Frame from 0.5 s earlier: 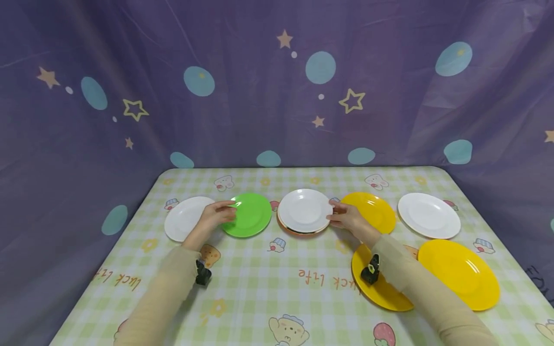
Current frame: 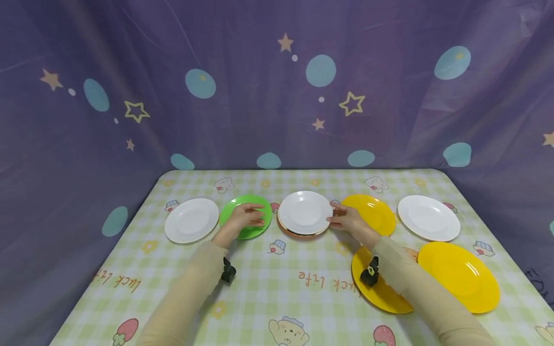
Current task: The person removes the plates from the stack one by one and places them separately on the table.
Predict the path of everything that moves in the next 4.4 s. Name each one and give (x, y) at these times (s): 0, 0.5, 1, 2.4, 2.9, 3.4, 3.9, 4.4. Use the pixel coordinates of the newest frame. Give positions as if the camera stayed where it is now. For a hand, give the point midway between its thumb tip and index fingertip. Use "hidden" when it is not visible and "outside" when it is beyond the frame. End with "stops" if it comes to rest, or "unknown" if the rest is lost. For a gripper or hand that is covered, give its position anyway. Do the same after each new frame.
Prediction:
white plate: (306, 212) (306, 212) (306, 212) (299, 214) (297, 214) (293, 214) (288, 214) (283, 215)
left hand: (257, 211) (272, 211) (272, 212) (270, 211) (267, 210) (263, 210) (258, 210) (253, 211)

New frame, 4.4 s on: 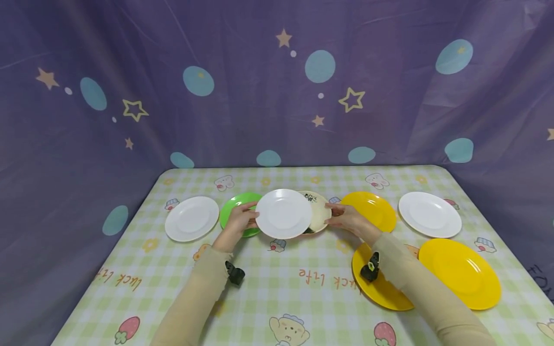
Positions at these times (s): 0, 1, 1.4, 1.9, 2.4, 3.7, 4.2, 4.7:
white plate: (283, 213) (267, 221) (258, 225) (247, 233) (235, 242) (199, 261) (188, 267) (178, 271)
left hand: (252, 209) (235, 215) (227, 217) (215, 223) (205, 230) (174, 245) (161, 251) (152, 254)

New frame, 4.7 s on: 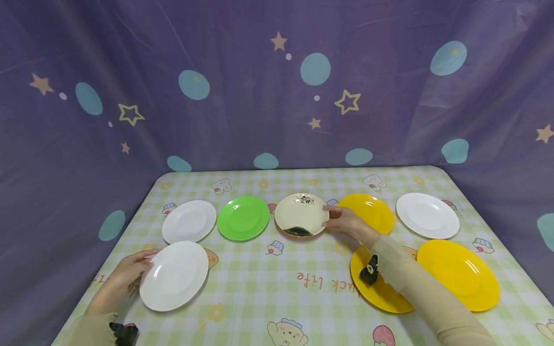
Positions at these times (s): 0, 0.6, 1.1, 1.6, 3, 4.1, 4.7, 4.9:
left hand: (149, 259) (146, 260) (147, 260) (148, 254) (217, 214) (260, 213) (270, 213) (270, 214)

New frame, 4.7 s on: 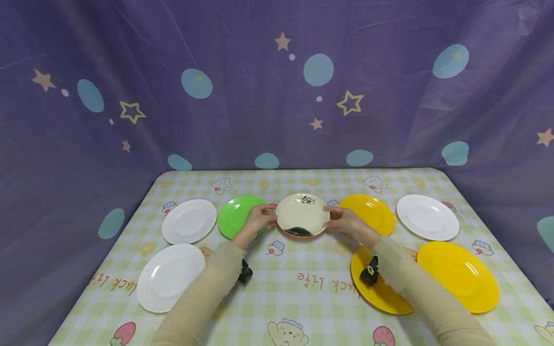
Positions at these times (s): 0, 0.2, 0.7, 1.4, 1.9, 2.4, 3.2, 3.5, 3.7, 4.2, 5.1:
cream plate with dark green pattern: (303, 214) (303, 214) (303, 215) (302, 215) (301, 215) (297, 215) (295, 215) (294, 217) (294, 219) (290, 226) (277, 242)
left hand: (271, 213) (271, 214) (273, 213) (272, 214) (271, 214) (268, 212) (264, 211) (263, 211) (263, 212) (261, 214) (251, 222)

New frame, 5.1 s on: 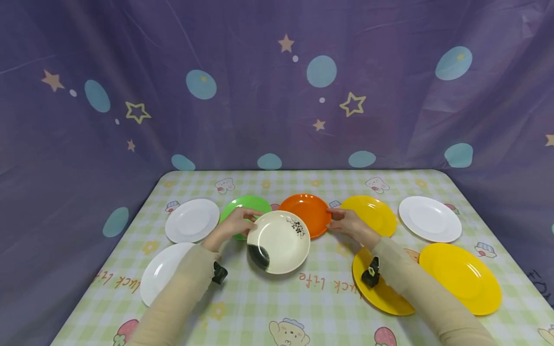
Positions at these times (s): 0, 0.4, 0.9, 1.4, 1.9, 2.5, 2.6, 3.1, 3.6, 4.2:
cream plate with dark green pattern: (279, 242) (269, 246) (260, 254) (252, 262) (246, 266) (241, 270) stops
left hand: (253, 221) (247, 224) (240, 228) (235, 233) (231, 238) stops

